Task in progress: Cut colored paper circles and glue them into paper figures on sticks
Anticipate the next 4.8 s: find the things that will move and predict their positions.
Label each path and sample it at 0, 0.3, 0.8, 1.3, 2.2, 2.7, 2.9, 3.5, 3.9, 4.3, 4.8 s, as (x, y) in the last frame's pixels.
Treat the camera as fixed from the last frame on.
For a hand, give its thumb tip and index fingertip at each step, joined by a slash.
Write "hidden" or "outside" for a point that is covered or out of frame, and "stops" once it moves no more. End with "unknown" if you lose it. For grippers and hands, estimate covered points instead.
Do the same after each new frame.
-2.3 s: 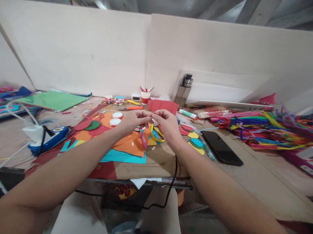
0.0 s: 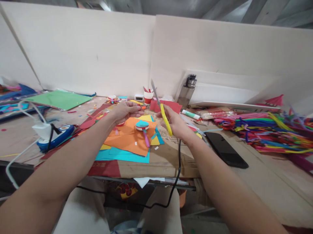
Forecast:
yellow and red handled scissors: (162, 110) (161, 119) (161, 121) (160, 123) (160, 124) (163, 109) (160, 112) (161, 111) (164, 112) (162, 111) (158, 118)
small red paper strip: (143, 108) (138, 107) (136, 107) (135, 110) (135, 111) (151, 116) (153, 118) (154, 119) (154, 114) (153, 114) (133, 98)
left hand: (142, 108)/(140, 109) (138, 107)/(135, 108) (137, 108)/(135, 109) (137, 111)/(134, 110) (137, 113)/(134, 112) (155, 118)/(151, 119) (157, 121)/(154, 123) (153, 120)/(152, 120) (154, 112)/(152, 116) (154, 112)/(147, 116) (136, 101)/(135, 101)
right hand: (159, 123)/(156, 109) (158, 123)/(156, 124) (156, 125)/(153, 126) (155, 126)/(155, 131) (153, 126)/(157, 131) (153, 116)/(158, 105) (151, 118)/(156, 107) (153, 116)/(157, 107) (154, 113)/(158, 108) (153, 114)/(156, 109) (152, 121)/(154, 122)

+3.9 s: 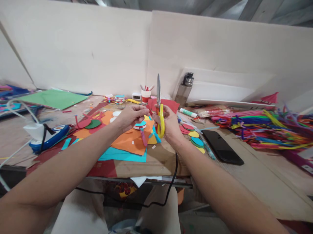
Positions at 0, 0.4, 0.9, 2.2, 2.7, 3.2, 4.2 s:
yellow and red handled scissors: (160, 110) (159, 110) (155, 117) (153, 118) stops
small red paper strip: (151, 112) (149, 112) (129, 97) stops
left hand: (151, 110)/(149, 115) (151, 110)/(144, 114) (132, 99)/(132, 100) (130, 98)/(130, 98) stops
right hand: (150, 111)/(154, 106) (149, 112)/(153, 107) (149, 119)/(151, 121) (146, 122)/(154, 127) (148, 121)/(152, 127) (145, 122)/(148, 125) (146, 121)/(148, 126)

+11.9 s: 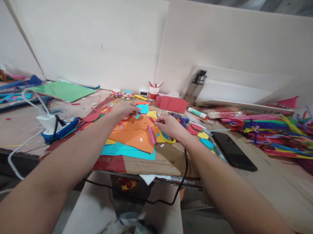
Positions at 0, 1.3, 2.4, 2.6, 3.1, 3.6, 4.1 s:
small red paper strip: (152, 120) (129, 126) (139, 133) stops
turquoise paper circle figure: (143, 109) (139, 115) stops
pink craft knife: (152, 135) (152, 135) (152, 135) (152, 135) (147, 136) (144, 137) (143, 137)
left hand: (142, 111)/(138, 110) (133, 103)/(132, 107) (145, 112)/(140, 118) (154, 124)/(143, 128) (152, 128)/(145, 132) (153, 130)/(147, 133) (153, 129)/(148, 133)
right hand: (155, 124)/(156, 127) (127, 126)/(133, 128) (155, 118)/(156, 121) (155, 117)/(155, 120) (158, 118)/(158, 119) (159, 119)/(158, 122) (160, 119)/(159, 119)

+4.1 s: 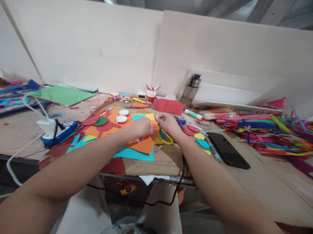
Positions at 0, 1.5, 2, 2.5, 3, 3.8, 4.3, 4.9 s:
turquoise paper circle figure: (138, 118) hidden hidden (141, 120) (141, 119) (144, 109) (151, 111) (153, 111)
pink craft knife: (142, 138) (149, 128) (160, 138) (157, 145) stops
left hand: (152, 131)/(147, 135) (155, 122)/(151, 127) (153, 116)/(145, 122) (141, 116)/(137, 119) (141, 120)/(137, 116) (147, 109)/(143, 107) (152, 112)/(150, 109) (153, 110)/(153, 110)
right hand: (158, 121)/(157, 121) (157, 114)/(159, 115) (155, 123)/(153, 124) (148, 129)/(148, 130) (151, 126)/(152, 128) (149, 126)/(148, 128) (154, 114)/(155, 114) (156, 113)/(155, 115)

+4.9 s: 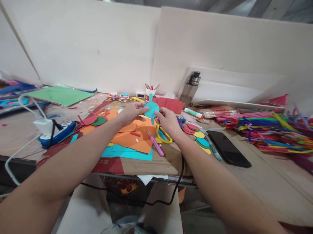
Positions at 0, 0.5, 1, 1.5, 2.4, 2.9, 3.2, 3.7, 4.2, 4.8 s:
turquoise paper circle figure: (151, 109) (141, 107) (146, 108) (148, 108) (142, 102) (142, 102) (142, 102) (142, 102) (142, 102) (139, 100)
blue hot glue gun: (180, 121) (180, 121) (179, 117) (177, 113) (172, 100) (171, 100) (171, 101) (170, 102) (168, 102) (179, 104)
left hand: (151, 109)/(151, 109) (143, 102)/(140, 104) (148, 106)/(146, 104) (147, 110)/(148, 107) (139, 104)/(141, 101) (140, 104)/(141, 102) (139, 104)/(141, 103) (140, 104)/(141, 103) (138, 104)/(142, 106) (137, 102)/(138, 98)
right hand: (155, 112)/(153, 114) (150, 118)/(150, 120) (176, 116)/(179, 117) unknown

